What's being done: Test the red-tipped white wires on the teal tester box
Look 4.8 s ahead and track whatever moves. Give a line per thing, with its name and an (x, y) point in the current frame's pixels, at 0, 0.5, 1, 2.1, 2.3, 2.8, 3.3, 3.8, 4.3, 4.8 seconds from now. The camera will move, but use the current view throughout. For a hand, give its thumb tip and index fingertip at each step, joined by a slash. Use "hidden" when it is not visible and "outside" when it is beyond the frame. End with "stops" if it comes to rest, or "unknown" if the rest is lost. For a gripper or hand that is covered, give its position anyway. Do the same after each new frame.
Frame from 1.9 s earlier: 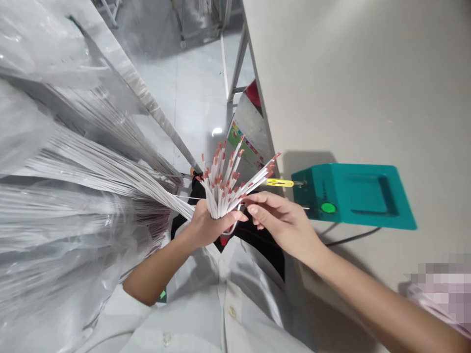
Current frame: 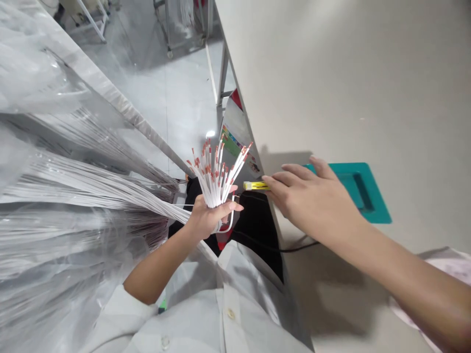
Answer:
bundle of red-tipped white wires: (216, 190) (223, 178) (229, 177) (209, 202) (208, 210) (216, 201) (212, 204) (210, 204) (215, 205) (208, 204)
left hand: (236, 202)/(235, 188) (245, 188)/(242, 176) (249, 191)/(246, 178) (230, 228)/(237, 216) (227, 236)/(234, 234) (234, 218)/(232, 212) (234, 220)/(232, 218) (229, 214)/(226, 212) (231, 214)/(231, 207) (228, 212)/(227, 220)
right hand: (271, 188)/(263, 183) (269, 184)/(270, 186) (269, 185)/(269, 187) (229, 221)/(222, 218) (228, 224)/(222, 217) (234, 216)/(229, 211) (234, 216)/(230, 224) (228, 218)/(225, 228) (239, 212)/(232, 211) (234, 210)/(232, 215)

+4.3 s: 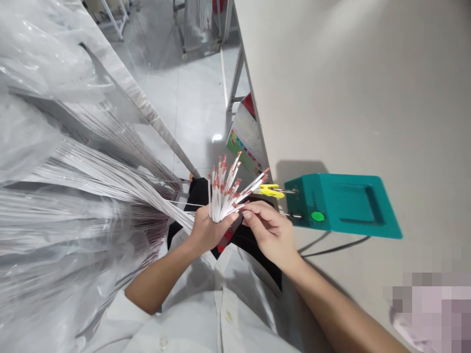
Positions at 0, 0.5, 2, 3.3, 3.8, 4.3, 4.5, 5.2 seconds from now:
bundle of red-tipped white wires: (222, 204) (216, 202) (208, 200) (213, 207) (215, 205) (219, 204) (221, 206) (229, 187)
left hand: (238, 214)/(239, 207) (236, 212)/(234, 220) (229, 212)/(228, 218) (233, 217)/(230, 222) (236, 222)/(231, 220) (237, 218)/(232, 209) (235, 219)/(234, 212) (247, 204)/(246, 195)
right hand: (246, 213)/(239, 211) (242, 210)/(239, 215) (236, 214)/(230, 209) (242, 215)/(233, 219) (242, 219)/(238, 222) (239, 214)/(236, 216) (239, 212)/(239, 217) (280, 196)/(278, 182)

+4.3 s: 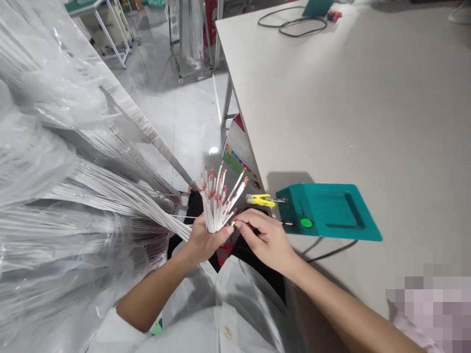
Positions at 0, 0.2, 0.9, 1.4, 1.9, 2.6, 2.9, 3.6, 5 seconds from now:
bundle of red-tipped white wires: (216, 215) (219, 216) (226, 199) (228, 190) (236, 191) (221, 196) (221, 203) (226, 206) (229, 215)
left hand: (234, 227)/(229, 219) (233, 229)/(231, 221) (242, 213)/(241, 205) (250, 203)/(244, 190) (250, 205)/(248, 194) (241, 211)/(238, 198) (239, 225)/(243, 207) (242, 223)/(240, 217) (240, 226)/(240, 223)
right hand: (235, 223)/(233, 225) (235, 221)/(236, 226) (270, 205)/(268, 192) (269, 201)/(268, 202) (270, 205)/(269, 200) (261, 212)/(252, 206) (240, 223)/(234, 218) (239, 218)/(237, 217) (243, 220)/(239, 222)

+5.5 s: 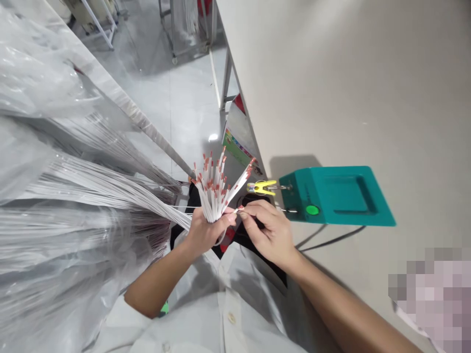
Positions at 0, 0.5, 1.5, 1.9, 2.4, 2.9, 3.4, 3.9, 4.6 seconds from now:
bundle of red-tipped white wires: (213, 203) (223, 209) (215, 203) (213, 201) (220, 207) (218, 209) (214, 207) (214, 208) (225, 204)
left hand: (235, 214)/(235, 220) (240, 224)/(238, 226) (239, 217)/(236, 225) (234, 213)/(233, 214) (241, 222)/(239, 225) (240, 226)/(236, 227) (238, 221)/(234, 220) (239, 221)/(235, 222) (244, 219)/(243, 206)
right hand: (246, 214)/(240, 215) (246, 220)/(238, 220) (245, 214)/(236, 213) (250, 218)/(235, 216) (246, 215)/(240, 220) (254, 207)/(247, 211) (239, 212)/(237, 215) (244, 218)/(237, 217) (250, 213)/(242, 215)

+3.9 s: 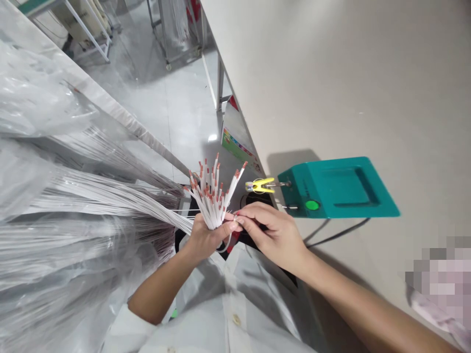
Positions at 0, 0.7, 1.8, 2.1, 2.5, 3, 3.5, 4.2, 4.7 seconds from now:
bundle of red-tipped white wires: (213, 210) (225, 205) (233, 180) (237, 179) (232, 181) (218, 191) (223, 201) (224, 201) (200, 190)
left hand: (238, 222)/(236, 223) (244, 219)/(243, 206) (252, 195)/(246, 182) (250, 193)/(246, 182) (247, 194)/(243, 183) (243, 209)/(239, 189) (244, 220)/(241, 202) (242, 219)/(239, 205) (220, 195)/(217, 197)
right hand: (243, 218)/(236, 218) (249, 213)/(242, 215) (284, 182)/(277, 194) (282, 182)/(273, 191) (265, 193)/(256, 171) (249, 208)/(240, 202) (240, 209)/(237, 213) (231, 210)/(230, 211) (238, 207)/(237, 209)

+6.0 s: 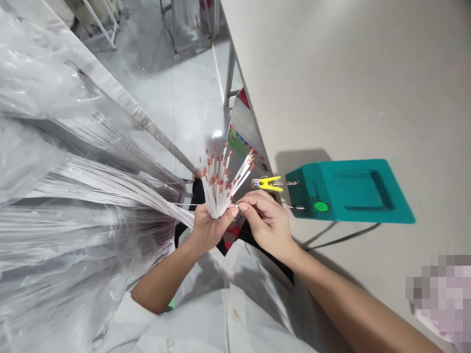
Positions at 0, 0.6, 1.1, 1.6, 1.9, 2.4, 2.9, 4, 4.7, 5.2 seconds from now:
bundle of red-tipped white wires: (218, 198) (224, 206) (204, 196) (216, 202) (220, 203) (214, 198) (212, 198) (224, 201) (232, 181) (233, 174)
left hand: (239, 208)/(237, 212) (241, 222)/(239, 220) (227, 211)/(227, 214) (237, 214)/(237, 217) (238, 213)/(240, 219) (235, 208)/(234, 210) (234, 210)/(232, 211) (246, 217)/(240, 206) (252, 198)/(251, 183) (257, 190)/(251, 177)
right hand: (242, 204)/(239, 208) (244, 218)/(236, 219) (232, 206)/(227, 206) (235, 206)/(231, 209) (242, 211)/(236, 209) (253, 206)/(246, 202) (249, 209)/(245, 215) (250, 212)/(241, 214) (279, 183)/(276, 182) (288, 179)/(284, 187)

